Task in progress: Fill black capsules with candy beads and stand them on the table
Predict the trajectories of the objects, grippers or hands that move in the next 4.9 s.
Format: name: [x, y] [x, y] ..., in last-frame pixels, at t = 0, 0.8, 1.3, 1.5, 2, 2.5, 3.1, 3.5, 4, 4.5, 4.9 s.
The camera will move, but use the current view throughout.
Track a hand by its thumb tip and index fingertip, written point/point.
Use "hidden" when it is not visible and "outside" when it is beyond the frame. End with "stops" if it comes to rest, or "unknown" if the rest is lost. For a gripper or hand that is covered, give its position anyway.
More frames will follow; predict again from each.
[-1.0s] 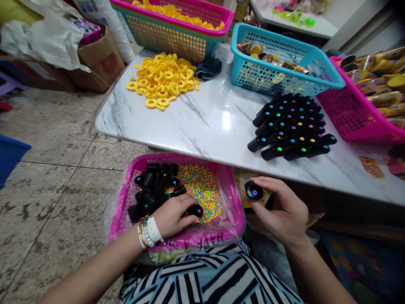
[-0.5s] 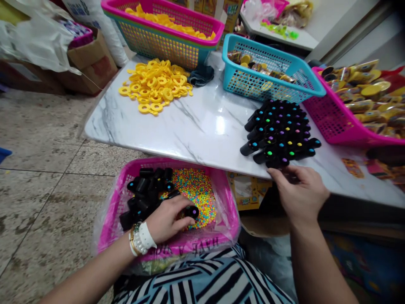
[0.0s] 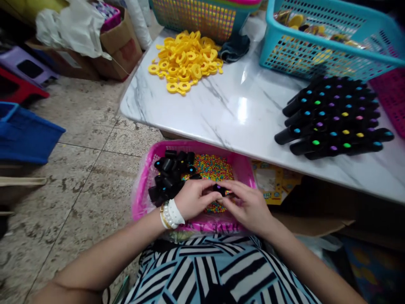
black capsule with purple bead: [218, 190] [219, 203] [315, 178] [345, 166] [336, 149] [321, 137] [303, 111] [302, 101] [296, 106] stops
cluster of filled black capsules: [335, 117] [335, 117] [335, 117] [335, 117] [335, 113] [332, 108] [325, 101] [322, 99] stops
left hand: [221, 195]/[220, 193] [193, 199]/[194, 191] [192, 190]/[198, 192] [234, 178]/[235, 164] [303, 156]/[296, 93] [296, 141]/[295, 99] [281, 118]/[276, 84] [278, 107]/[273, 74] [273, 102]/[260, 84] [271, 87]/[259, 82] [238, 169]/[235, 166]
right hand: [227, 198]/[221, 184] [223, 206]/[214, 199] [306, 186]/[318, 173] [338, 171]/[350, 164] [319, 155]/[328, 151] [305, 142]/[312, 138] [285, 120]/[294, 119] [282, 112]/[293, 112] [294, 116]/[298, 118] [293, 114]/[290, 117] [268, 162]/[262, 162]

